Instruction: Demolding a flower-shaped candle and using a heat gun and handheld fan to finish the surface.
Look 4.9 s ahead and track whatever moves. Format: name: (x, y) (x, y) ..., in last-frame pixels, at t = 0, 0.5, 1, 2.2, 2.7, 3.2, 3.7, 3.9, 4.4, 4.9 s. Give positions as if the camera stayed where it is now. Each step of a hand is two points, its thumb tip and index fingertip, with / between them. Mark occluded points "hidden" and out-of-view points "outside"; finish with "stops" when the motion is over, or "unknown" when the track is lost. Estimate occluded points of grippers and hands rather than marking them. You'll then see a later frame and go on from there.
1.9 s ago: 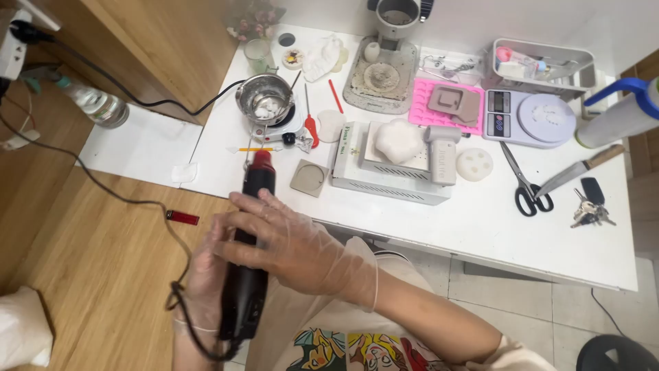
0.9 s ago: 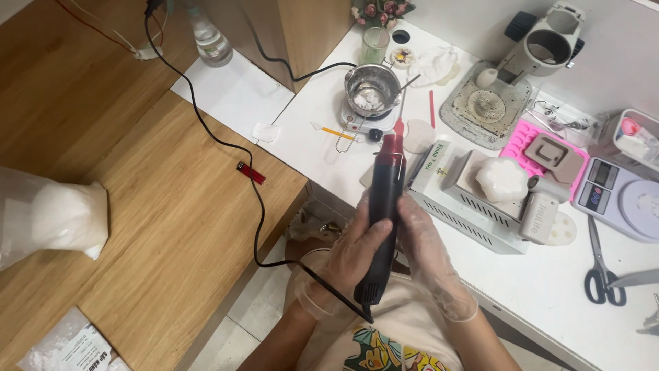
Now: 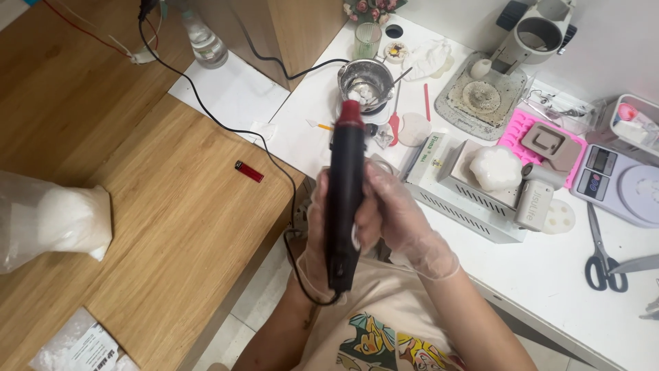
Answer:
black heat gun with red nozzle: (345, 196) (325, 192) (220, 221) (205, 208) stops
grey handheld fan: (536, 194) (536, 194) (536, 194) (584, 216) (558, 213) (549, 202) (549, 189) (553, 189) (548, 190) (545, 193)
left hand: (315, 177)/(368, 194) (299, 179)/(348, 183) (233, 210)/(223, 221) (226, 231)/(220, 236) stops
right hand: (388, 185)/(352, 173) (330, 272)/(355, 167) (405, 270)/(419, 223) (550, 228)/(581, 223) (534, 231)/(578, 218) (529, 220)/(570, 200) (532, 211)/(570, 188) (534, 210)/(573, 188) (530, 209)/(570, 192) (531, 214)/(566, 194)

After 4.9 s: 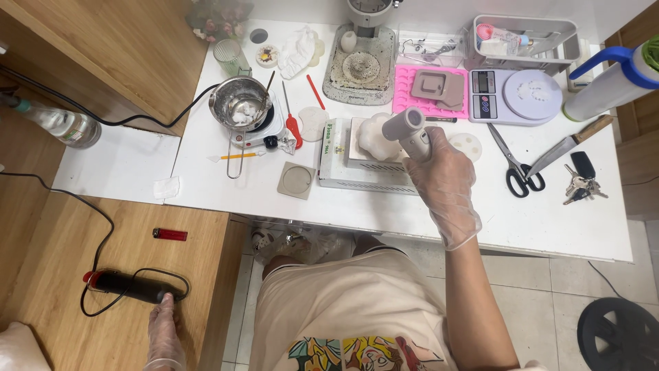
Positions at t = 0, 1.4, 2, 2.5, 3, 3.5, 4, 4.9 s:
grey handheld fan: (412, 137) (433, 150) (411, 155) (389, 140) (409, 120) (418, 144) (386, 126) (417, 136)
left hand: (169, 295)/(167, 301) (169, 295)/(167, 302) (168, 295)/(167, 302) (169, 296)/(166, 303) (170, 296)/(170, 303) (168, 295)/(162, 305) (169, 294)/(170, 302) (203, 235)/(202, 233)
right hand: (407, 161)/(423, 132) (424, 175)/(444, 148) (406, 178)/(424, 150) (391, 166)/(403, 138) (415, 138)/(422, 116) (420, 165)/(429, 139) (393, 148)/(400, 121) (416, 163)/(436, 132)

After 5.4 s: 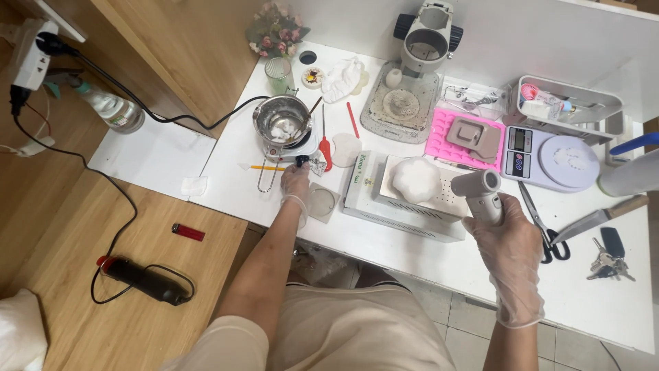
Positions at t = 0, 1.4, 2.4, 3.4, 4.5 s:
grey handheld fan: (482, 197) (481, 187) (489, 207) (466, 198) (465, 191)
yellow craft tool with white tips: (267, 168) (267, 168) (267, 168) (267, 168) (262, 188)
left hand: (307, 163)/(303, 167) (288, 252)/(290, 251) (298, 259)/(300, 258) (318, 255)/(323, 255) (248, 207)/(250, 199)
right hand: (464, 222)/(495, 195) (473, 205)/(490, 179) (461, 220)/(484, 207) (445, 210)/(484, 198) (495, 221)/(508, 214)

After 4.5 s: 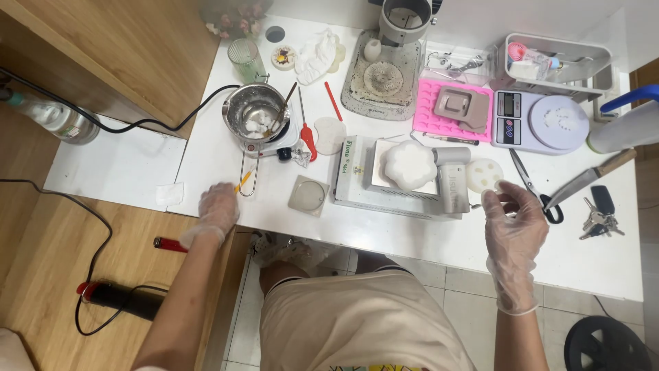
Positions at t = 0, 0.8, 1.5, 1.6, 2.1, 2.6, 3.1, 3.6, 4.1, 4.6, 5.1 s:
yellow craft tool with white tips: (240, 184) (471, 227) (449, 202) (448, 199) (445, 196) (438, 195) (436, 196) (453, 198) (461, 200) stops
left hand: (228, 207)/(229, 198) (400, 201)/(385, 165) (381, 167)/(377, 163) (380, 166)/(378, 162) (380, 165)/(377, 162) (376, 164)/(378, 163) (380, 170)/(377, 160) (367, 167)/(369, 161) (388, 178)/(384, 175) (383, 176)/(382, 176) (377, 174)/(377, 170)
right hand: (485, 198)/(497, 188) (456, 219)/(444, 214) (428, 189)/(428, 189) (426, 187)/(427, 188) (424, 184)/(424, 187) (419, 182)/(419, 184) (420, 184)/(418, 184) (436, 185)/(434, 185) (445, 185)/(444, 186) stops

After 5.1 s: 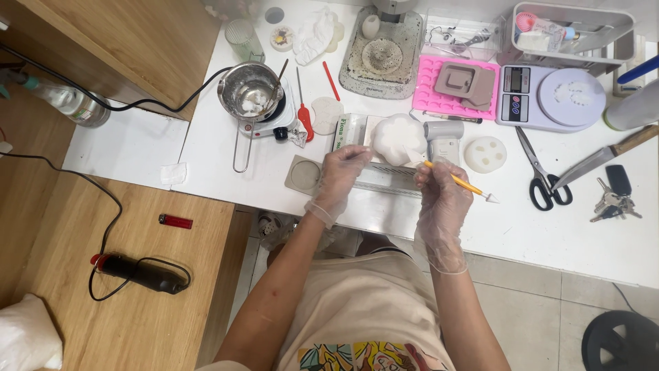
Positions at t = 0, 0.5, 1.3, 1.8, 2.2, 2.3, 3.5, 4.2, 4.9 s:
grey handheld fan: (445, 144) (445, 144) (445, 144) (460, 146) (475, 151) (460, 152) (444, 154) (452, 153) (454, 152)
yellow craft tool with white tips: (454, 178) (473, 184) (469, 187) hidden hidden hidden hidden hidden hidden
left hand: (371, 155)/(371, 151) (228, 85)/(220, 81) (310, 187)/(312, 179) (421, 180)/(412, 125) (413, 164)/(392, 106) (405, 162)/(369, 105) (376, 122)/(384, 124) (395, 111)/(386, 126) (399, 109)/(393, 119)
right hand: (440, 165)/(438, 165) (460, 170)/(458, 168) (460, 190)/(470, 200) (437, 166)/(468, 149) (437, 168)/(477, 152) (430, 170)/(471, 146) (420, 170)/(454, 145) (428, 170)/(464, 147) (428, 169)/(463, 147)

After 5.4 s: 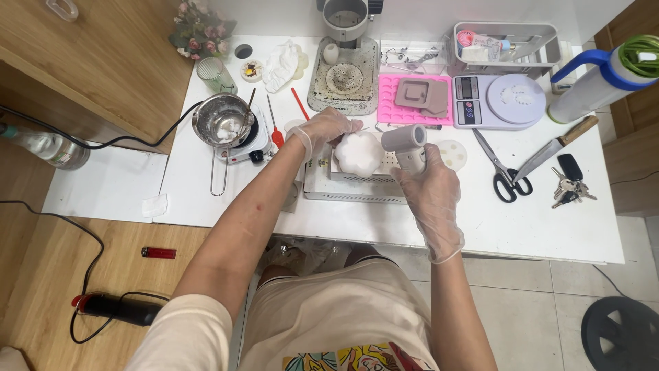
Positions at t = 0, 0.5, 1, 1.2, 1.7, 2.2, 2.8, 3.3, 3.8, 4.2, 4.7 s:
left hand: (363, 122)/(355, 134) (374, 133)/(371, 136) (351, 124)/(347, 133) (347, 127)/(341, 134) (360, 125)/(351, 134) (358, 137)/(358, 135) (360, 133)/(360, 135) (372, 132)/(366, 138) (356, 117)/(354, 125) (364, 121)/(362, 122) (361, 123)/(353, 133)

